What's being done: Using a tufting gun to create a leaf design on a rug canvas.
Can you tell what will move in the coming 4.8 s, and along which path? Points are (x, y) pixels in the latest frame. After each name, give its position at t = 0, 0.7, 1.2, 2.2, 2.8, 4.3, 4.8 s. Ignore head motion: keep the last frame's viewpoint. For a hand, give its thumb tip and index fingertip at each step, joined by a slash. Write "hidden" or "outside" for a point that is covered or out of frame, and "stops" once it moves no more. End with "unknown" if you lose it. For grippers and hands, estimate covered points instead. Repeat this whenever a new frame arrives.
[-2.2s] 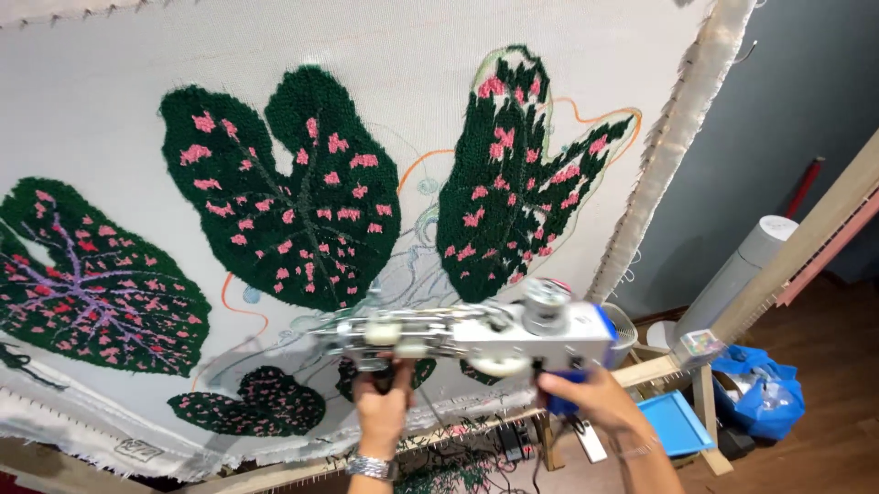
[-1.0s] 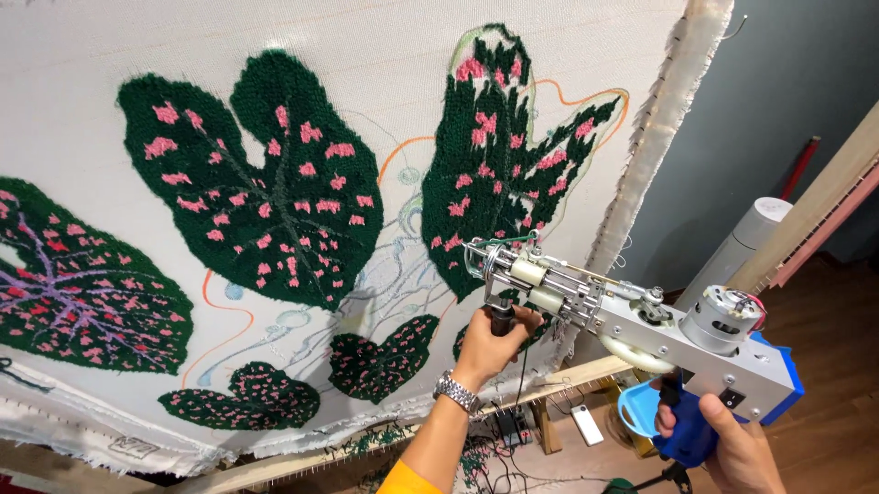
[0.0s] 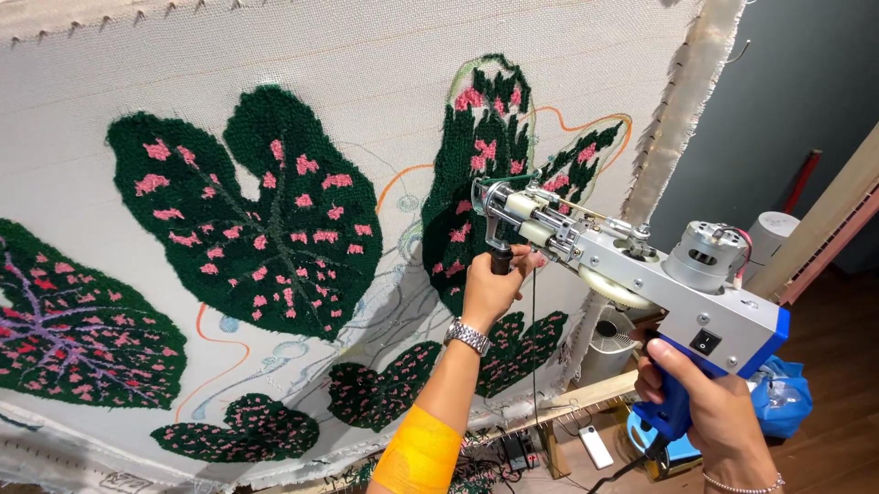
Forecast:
silver and blue tufting gun: (648, 285) (579, 286) (586, 288) (656, 292) (669, 296) (645, 275) (609, 264)
left hand: (535, 257)/(528, 254) (511, 239)/(508, 247) (492, 234)/(492, 232) (544, 255)/(543, 247) (562, 259)/(560, 258) (551, 255)/(547, 254) (532, 228)/(526, 238)
right hand: (656, 343)/(640, 336) (574, 346)/(585, 331) (565, 339)/(566, 343) (658, 363)/(652, 358) (685, 377)/(678, 363) (651, 338)/(636, 335) (596, 321)/(607, 326)

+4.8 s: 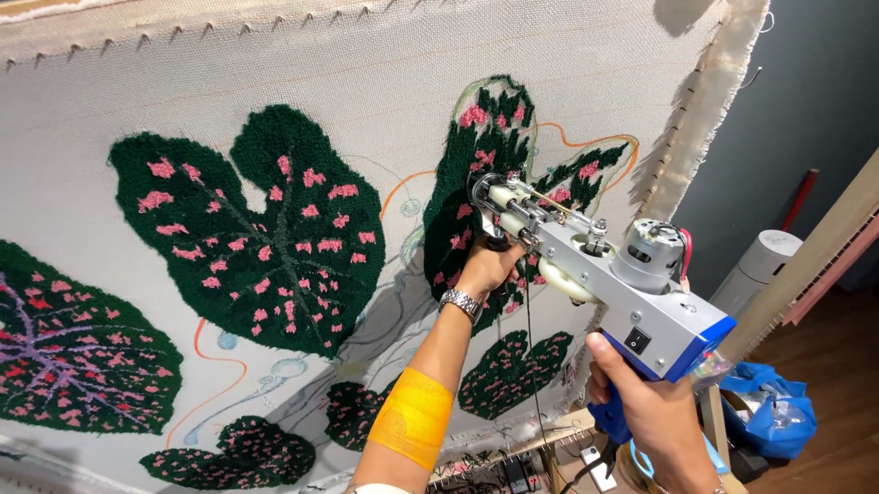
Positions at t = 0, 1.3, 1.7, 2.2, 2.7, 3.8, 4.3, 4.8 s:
silver and blue tufting gun: (604, 281) (704, 300) (669, 299) (654, 288) (610, 290) (688, 303) (667, 299) (626, 293)
left hand: (527, 244)/(522, 254) (573, 270)/(565, 273) (556, 276)/(561, 282) (552, 271)/(552, 279) (527, 257)/(528, 261) (559, 266)/(565, 271) (557, 275)/(560, 281) (543, 258)/(543, 262)
right hand: (592, 340)/(603, 345) (724, 378)/(689, 361) (694, 368)/(666, 360) (665, 356)/(651, 354) (597, 354)/(594, 355) (699, 384)/(681, 362) (683, 375)/(674, 369) (628, 353)/(630, 342)

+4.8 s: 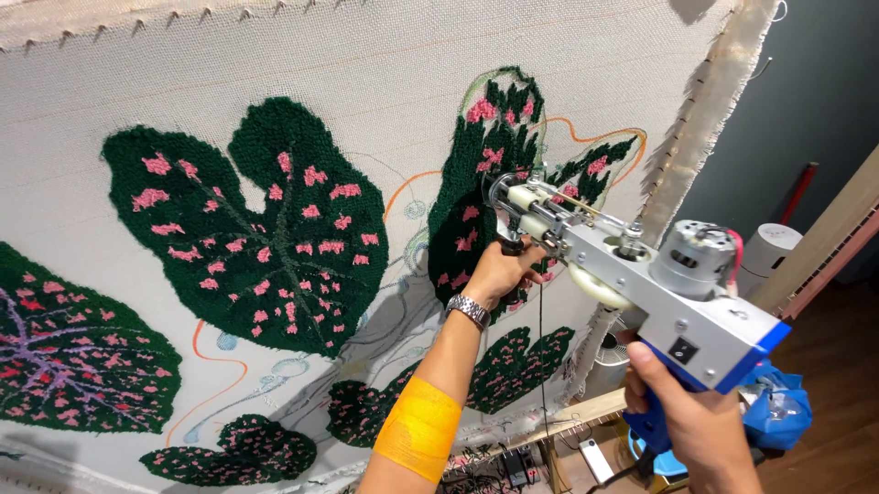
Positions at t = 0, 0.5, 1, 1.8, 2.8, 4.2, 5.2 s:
silver and blue tufting gun: (632, 285) (608, 280) (665, 283) (702, 297) (626, 284) (723, 295) (617, 290)
left hand: (545, 250)/(545, 254) (534, 236)/(535, 241) (554, 254)/(554, 253) (571, 260)/(576, 264) (538, 250)/(531, 254) (589, 263)/(583, 265) (539, 249)/(537, 260)
right hand: (637, 347)/(638, 336) (597, 340)/(607, 354) (676, 358)/(669, 353) (722, 372)/(697, 355) (626, 353)/(612, 349) (744, 378)/(710, 356) (615, 354)/(623, 366)

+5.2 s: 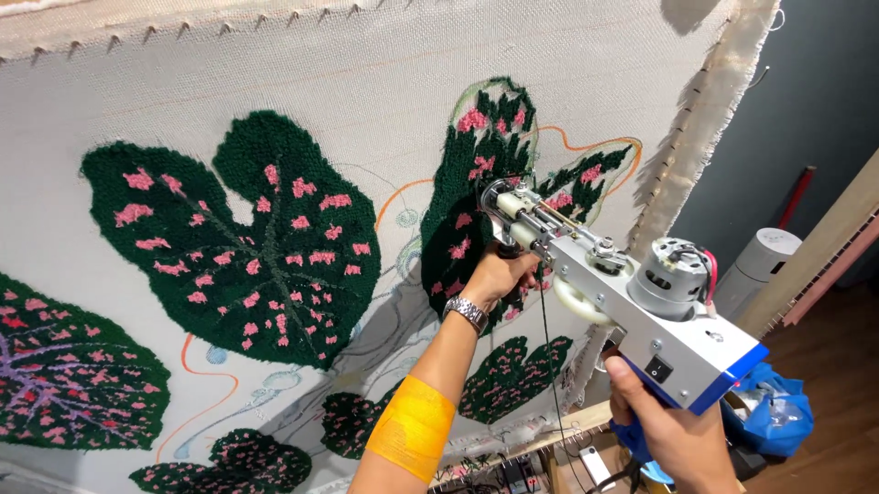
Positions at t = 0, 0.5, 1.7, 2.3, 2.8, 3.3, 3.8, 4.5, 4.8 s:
silver and blue tufting gun: (615, 299) (617, 295) (719, 329) (725, 332) (719, 335) (719, 332) (702, 330) (658, 326) (649, 322)
left hand: (537, 257)/(535, 268) (536, 250)/(529, 256) (580, 271)/(583, 269) (491, 206)/(483, 193) (497, 212)/(479, 200) (496, 208)/(484, 204) (479, 207)/(476, 209) (550, 294)/(541, 288) (550, 291)/(539, 284)
right hand: (613, 366)/(621, 377) (605, 360)/(598, 358) (740, 412)/(723, 369) (751, 425)/(716, 393) (743, 417)/(703, 391) (744, 416)/(704, 393) (731, 414)/(717, 383) (683, 403)/(671, 393) (672, 397)/(656, 388)

